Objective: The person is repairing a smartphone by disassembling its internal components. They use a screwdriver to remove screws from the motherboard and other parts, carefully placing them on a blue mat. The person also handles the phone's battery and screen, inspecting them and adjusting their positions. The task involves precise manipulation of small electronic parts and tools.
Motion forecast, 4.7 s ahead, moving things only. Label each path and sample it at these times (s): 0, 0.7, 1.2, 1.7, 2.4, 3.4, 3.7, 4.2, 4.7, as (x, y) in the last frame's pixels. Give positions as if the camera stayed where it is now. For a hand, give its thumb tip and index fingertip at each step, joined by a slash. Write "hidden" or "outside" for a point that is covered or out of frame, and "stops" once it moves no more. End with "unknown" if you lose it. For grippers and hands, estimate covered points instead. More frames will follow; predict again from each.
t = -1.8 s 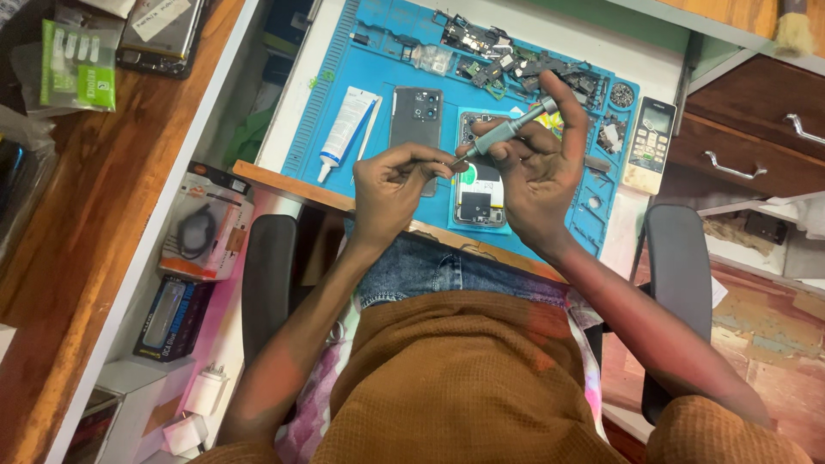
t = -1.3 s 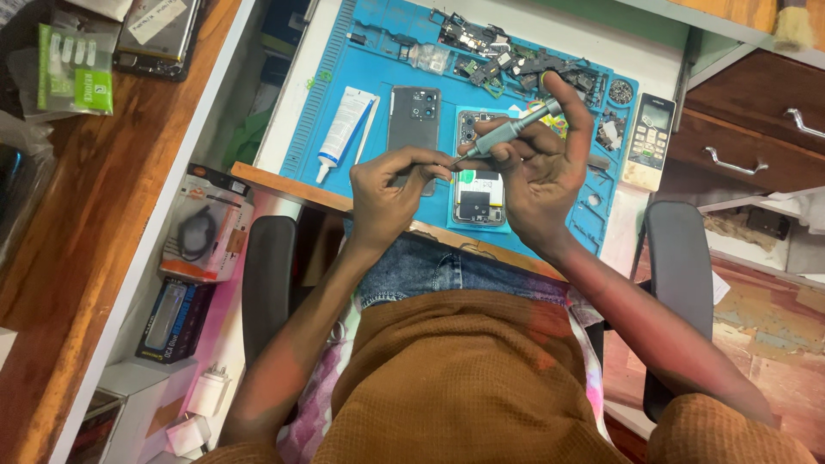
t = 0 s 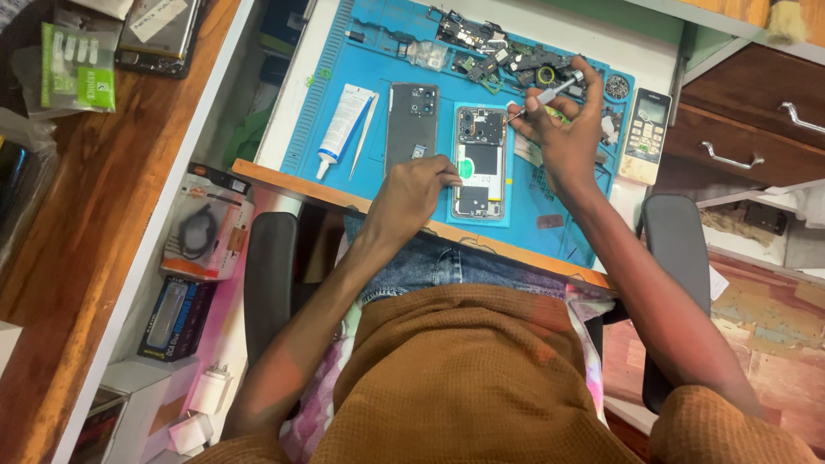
grey metal precision screwdriver: (544, 97) (545, 97) (545, 98) (546, 99) (513, 95) (513, 94) (512, 93) (519, 98) (513, 124)
left hand: (442, 173)/(450, 180) (442, 175)/(449, 179) (441, 173)/(449, 179) (442, 174)/(448, 179) (438, 173)/(448, 178) (446, 174)/(447, 178) (448, 172)/(455, 173) (452, 169)/(457, 169) (451, 163)/(455, 153)
right hand: (530, 103)/(575, 62) (530, 106)/(578, 61) (529, 107)/(577, 62) (528, 108)/(579, 63) (526, 110)/(519, 70) (509, 109)/(514, 62) (511, 114)/(508, 66) (519, 102)/(530, 56) (503, 139)/(554, 80)

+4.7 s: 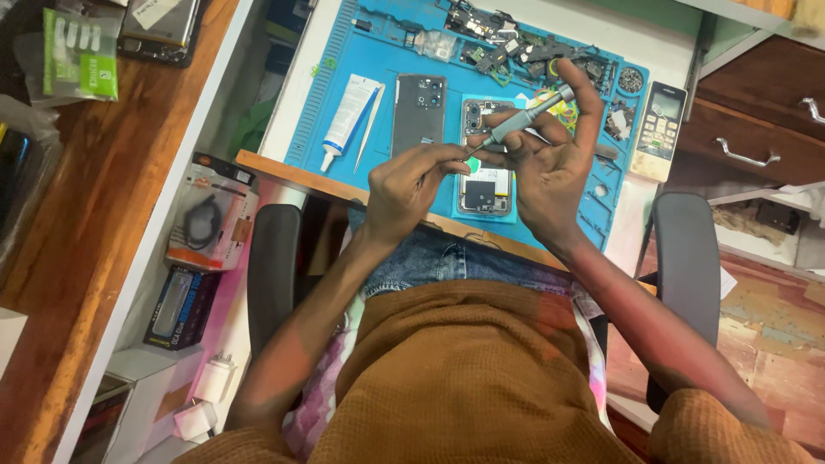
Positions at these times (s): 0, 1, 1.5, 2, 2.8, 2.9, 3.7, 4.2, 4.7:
grey metal precision screwdriver: (521, 120) (535, 98) (529, 99) (530, 99) (527, 98) (522, 99) (505, 100) (504, 101) (499, 105)
left hand: (456, 159)/(462, 149) (450, 162)/(458, 161) (455, 173)/(460, 171) (454, 173)/(458, 172) (420, 133)/(428, 129) (409, 119)/(417, 118) (391, 101)/(392, 105) (406, 111)/(406, 114) (448, 148)/(450, 145)
right hand: (511, 135)/(564, 75) (529, 97)/(559, 59) (525, 104)/(556, 55) (523, 102)/(558, 54) (516, 107)/(549, 50) (512, 109)/(536, 53) (501, 124)/(504, 78) (497, 124)/(499, 75) (496, 121)/(494, 74)

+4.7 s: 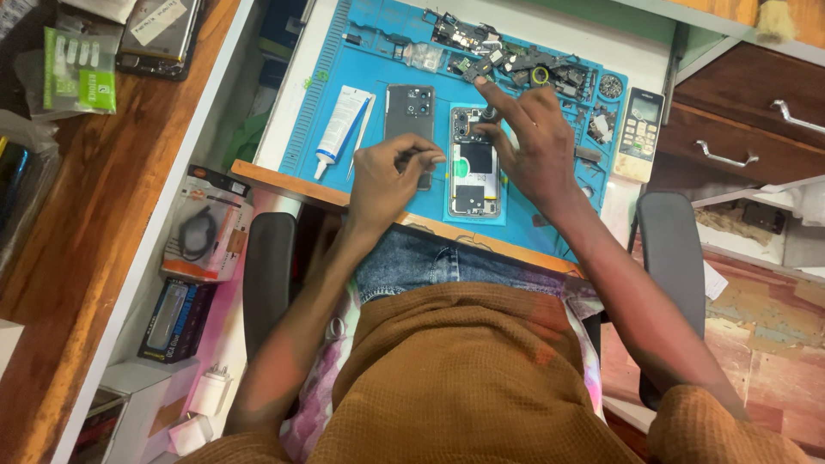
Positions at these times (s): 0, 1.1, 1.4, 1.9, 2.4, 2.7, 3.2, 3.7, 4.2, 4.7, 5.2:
grey metal precision screwdriver: (489, 111) (498, 123) (498, 125) (498, 127) (509, 125) (511, 125) (511, 131) (512, 130) (521, 104) (496, 101) (493, 103)
left hand: (440, 153)/(442, 150) (445, 165)/(451, 160) (445, 164)/(449, 156) (441, 163)/(449, 157) (443, 159)/(449, 157) (443, 157)/(448, 155) (442, 152)/(448, 153) (447, 159)/(453, 157) (433, 148)/(437, 147) (438, 164)/(447, 161) (439, 172)/(452, 169)
right hand: (486, 127)/(482, 81) (493, 133)/(535, 81) (491, 136)/(533, 84) (490, 140)/(531, 85) (499, 137)/(548, 83) (499, 143)/(551, 85) (502, 144)/(558, 93) (503, 145)/(557, 93) (511, 113)/(561, 63) (484, 105)/(519, 57) (483, 105)/(515, 57)

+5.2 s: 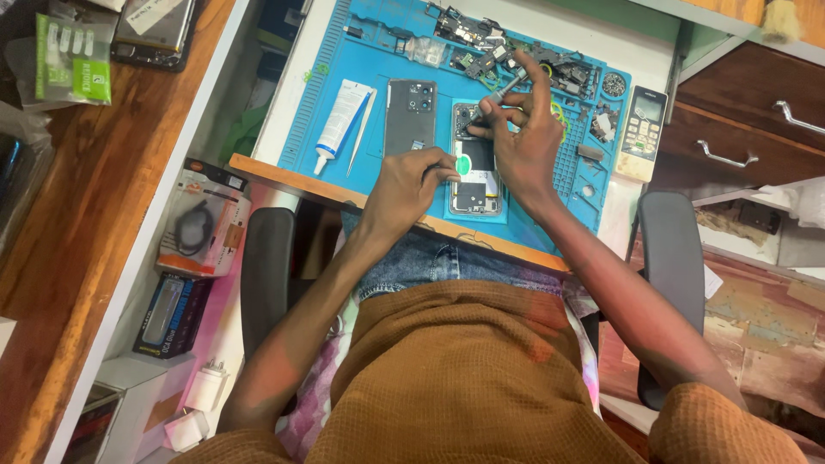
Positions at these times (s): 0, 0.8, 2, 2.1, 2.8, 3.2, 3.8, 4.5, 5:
grey metal precision screwdriver: (496, 98) (494, 97) (505, 93) (504, 99) (492, 143) (492, 156) (506, 161) (507, 165) (509, 168)
left hand: (440, 168)/(453, 165) (442, 169)/(455, 166) (447, 165)/(454, 165) (450, 164)/(454, 165) (446, 169)/(451, 167) (446, 183)/(451, 174) (448, 184)/(450, 173) (442, 179)/(454, 186) (444, 182)/(454, 186)
right hand: (486, 100)/(519, 51) (483, 106)/(510, 54) (498, 97)/(531, 50) (499, 105)/(530, 59) (488, 149)/(515, 108) (489, 166)/(517, 123) (502, 164)/(536, 129) (500, 169)/(550, 134) (502, 176)/(551, 138)

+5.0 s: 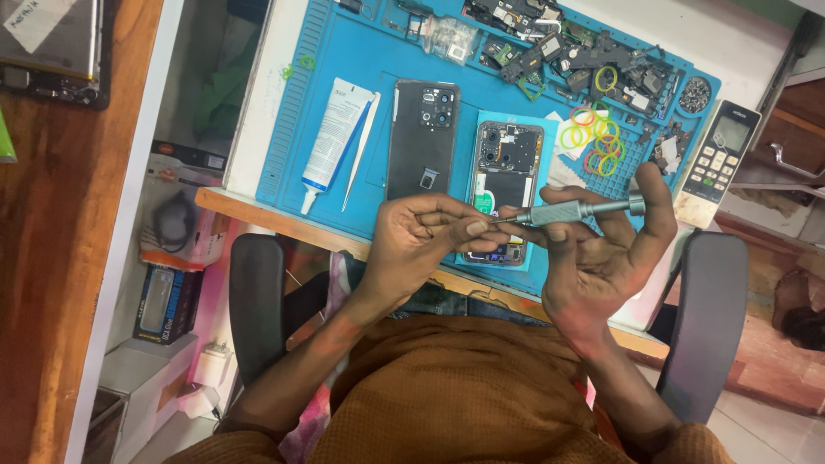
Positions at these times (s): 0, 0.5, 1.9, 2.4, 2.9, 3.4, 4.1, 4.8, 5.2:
grey metal precision screwdriver: (571, 211) (581, 207) (533, 149) (529, 152) (523, 151) (534, 161) (533, 160) (530, 146) (599, 137)
left hand: (475, 222)/(487, 218) (466, 215)/(476, 213) (463, 211)/(471, 210) (466, 213)/(474, 212) (477, 222)/(481, 217) (481, 210)/(489, 208) (473, 151)/(471, 145) (479, 156)/(471, 148) (487, 175)/(491, 164)
right hand: (559, 221)/(647, 180) (566, 210)/(663, 171) (530, 158)/(571, 110) (541, 159)/(545, 119) (522, 160)/(532, 118) (554, 163)/(537, 133) (545, 166)/(529, 126) (513, 158)/(530, 112) (568, 144)/(670, 89)

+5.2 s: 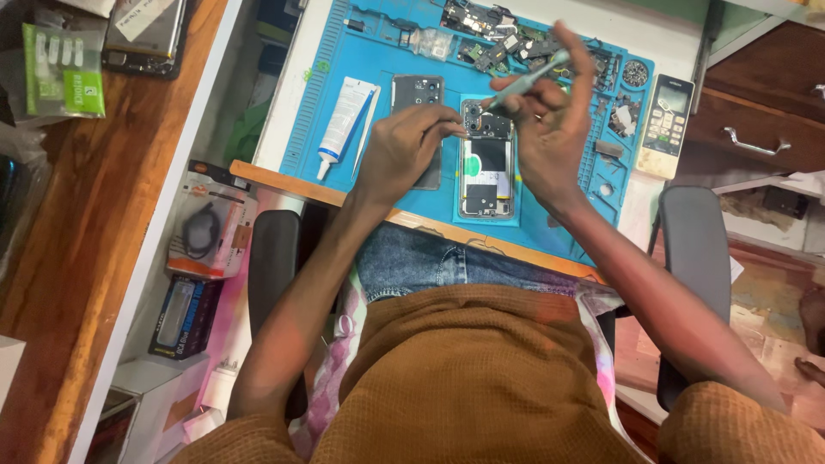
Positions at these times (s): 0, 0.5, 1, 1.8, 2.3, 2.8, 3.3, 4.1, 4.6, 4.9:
grey metal precision screwdriver: (523, 84) (525, 99) (524, 99) (530, 92) (508, 81) (502, 84) (466, 96) (460, 90) (460, 93) (460, 100)
left hand: (453, 125)/(455, 117) (469, 137)/(468, 126) (469, 140)/(470, 131) (460, 129)/(461, 122) (460, 134)/(452, 130) (461, 133)/(451, 130) (458, 138)/(450, 134) (454, 135)/(444, 129) stops
right hand: (505, 95)/(555, 40) (508, 118)/(565, 56) (509, 120)/(565, 56) (514, 112)/(572, 47) (492, 92)/(534, 31) (487, 97)/(525, 33) (489, 110)/(453, 74) (476, 107)/(446, 60) (474, 106)/(446, 66) (478, 106)/(445, 80)

